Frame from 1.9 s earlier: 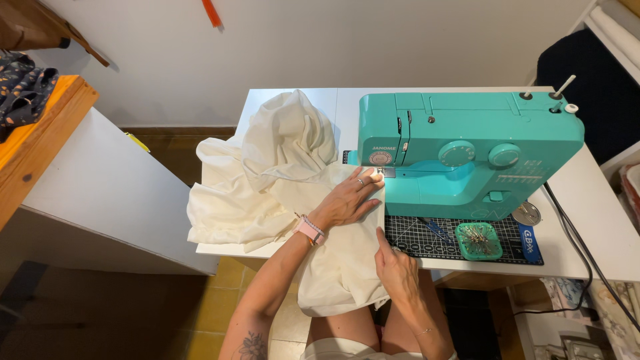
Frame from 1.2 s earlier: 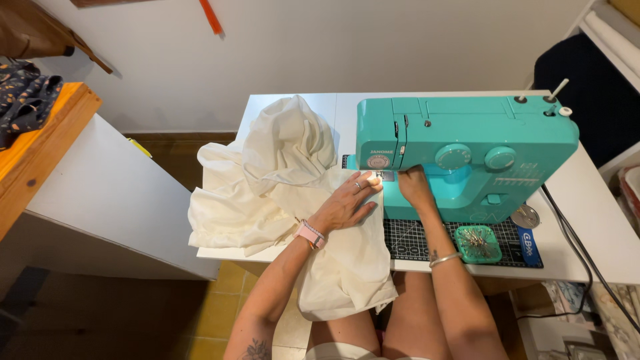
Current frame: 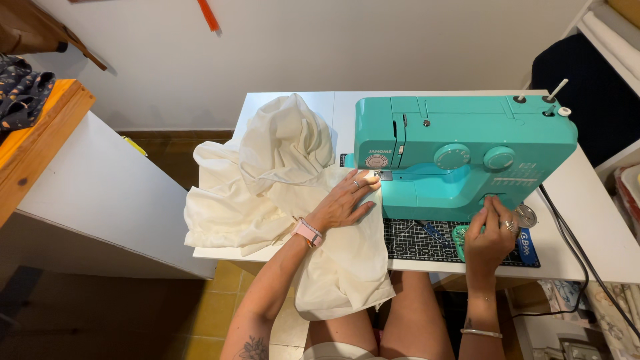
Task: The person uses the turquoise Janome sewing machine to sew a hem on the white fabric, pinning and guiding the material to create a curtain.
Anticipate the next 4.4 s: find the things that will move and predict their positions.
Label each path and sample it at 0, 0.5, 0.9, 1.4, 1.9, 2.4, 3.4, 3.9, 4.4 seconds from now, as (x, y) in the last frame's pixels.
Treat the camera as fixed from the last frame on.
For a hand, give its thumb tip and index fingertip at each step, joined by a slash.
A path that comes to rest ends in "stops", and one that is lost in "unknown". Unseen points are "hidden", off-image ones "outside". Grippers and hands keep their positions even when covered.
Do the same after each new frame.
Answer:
left hand: (376, 204)/(379, 189) (375, 206)/(380, 190) (373, 200)/(382, 187) (372, 200)/(385, 190) (369, 195)/(382, 186) (382, 198)/(381, 186) (371, 185)/(375, 163) (375, 170)/(381, 159) (368, 150)/(366, 149)
right hand: (488, 206)/(486, 197) (488, 203)/(485, 196) (375, 228)/(388, 215) (384, 241)/(381, 226) (384, 240)/(383, 224) (387, 240)/(382, 219) (385, 238)/(383, 215) stops

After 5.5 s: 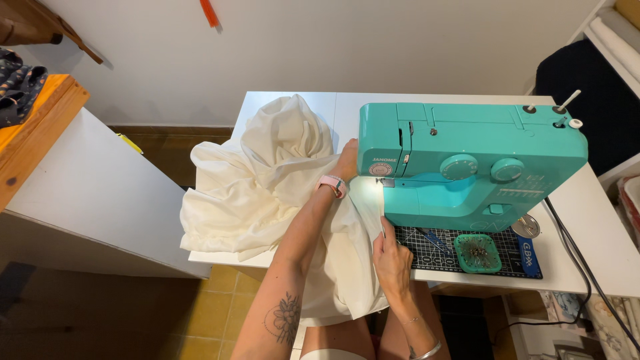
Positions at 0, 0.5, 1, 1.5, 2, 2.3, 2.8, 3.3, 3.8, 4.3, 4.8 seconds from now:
left hand: (375, 154)/(372, 146) (363, 162)/(360, 138) (376, 169)/(373, 149) (374, 163)/(369, 165) (373, 161)/(364, 162) (373, 159)/(363, 158) (370, 151)/(368, 153) (353, 158)/(346, 142) (356, 187)/(363, 169) (374, 161)/(368, 162) (373, 159)/(362, 161)

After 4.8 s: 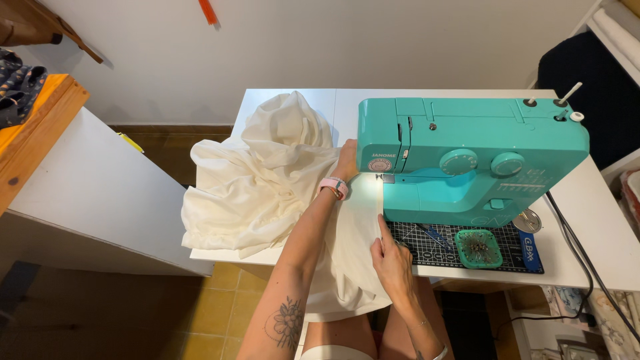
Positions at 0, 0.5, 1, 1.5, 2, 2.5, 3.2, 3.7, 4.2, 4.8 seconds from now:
left hand: (371, 154)/(360, 156) (365, 148)/(358, 152) (366, 140)/(363, 146) (353, 155)/(354, 139) (377, 157)/(374, 156) (375, 156)/(371, 155) (370, 143)/(368, 147) (369, 140)/(361, 138) (370, 136)/(364, 130) (316, 184)/(321, 171)
right hand: (379, 241)/(381, 216) (384, 237)/(382, 217) (382, 236)/(379, 213) (383, 238)/(383, 220) (385, 234)/(386, 218) (385, 237)/(383, 215) (382, 234)/(382, 209) (380, 230)/(380, 204) (377, 226)/(379, 200) (379, 237)/(384, 219)

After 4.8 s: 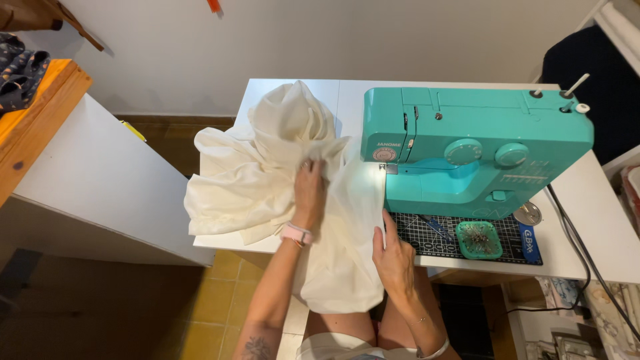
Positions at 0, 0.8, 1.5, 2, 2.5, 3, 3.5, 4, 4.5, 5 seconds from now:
left hand: (318, 177)/(323, 164) (371, 192)/(383, 183) (378, 150)/(372, 152) (378, 148)/(367, 151) (371, 142)/(366, 148) (372, 135)/(363, 141) (375, 133)/(367, 132) (376, 132)/(370, 135) (361, 154)/(366, 141) (381, 154)/(376, 147)
right hand: (380, 231)/(385, 212) (384, 235)/(382, 212) (384, 238)/(382, 215) (382, 236)/(382, 213) (383, 232)/(382, 208) (383, 227)/(383, 203) (384, 224)/(382, 198) (383, 222)/(383, 196) (389, 228)/(389, 210) (387, 231)/(386, 211)

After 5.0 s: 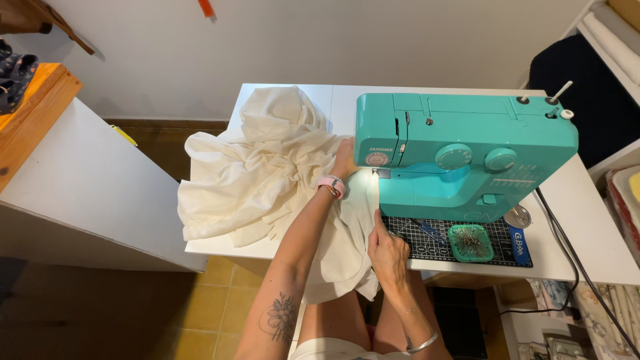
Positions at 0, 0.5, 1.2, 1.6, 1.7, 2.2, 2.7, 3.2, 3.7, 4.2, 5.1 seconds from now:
left hand: (372, 155)/(367, 148) (365, 148)/(363, 148) (364, 141)/(363, 145) (363, 137)/(359, 136) (363, 135)/(358, 134) (359, 131)/(357, 129) (373, 161)/(370, 153) (366, 152)/(361, 147) (365, 145)/(360, 143) (364, 143)/(360, 143) (360, 138)/(359, 141)

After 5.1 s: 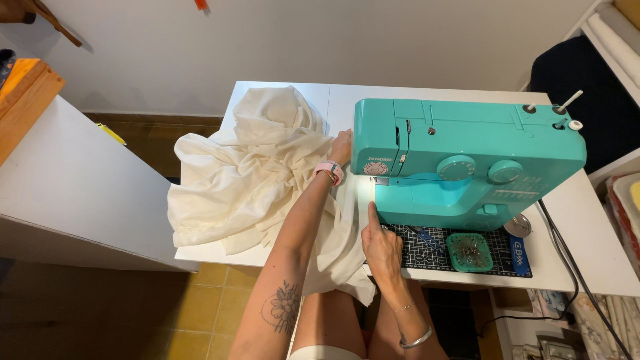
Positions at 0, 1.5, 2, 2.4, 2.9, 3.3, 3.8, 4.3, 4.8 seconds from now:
left hand: (360, 137)/(358, 141) (363, 195)/(367, 187) (359, 193)/(367, 185) (360, 191)/(368, 182) (365, 190)/(373, 181) (365, 192)/(373, 183) (365, 189)/(371, 183) (365, 189)/(373, 181) (349, 206)/(349, 181)
right hand: (372, 228)/(373, 203) (490, 198)/(481, 185) (575, 117)/(570, 117) (563, 183)/(578, 162) (401, 161)/(394, 164) (382, 177)/(381, 184) (373, 182)/(375, 183) (391, 154)/(394, 164) (358, 228)/(361, 223)

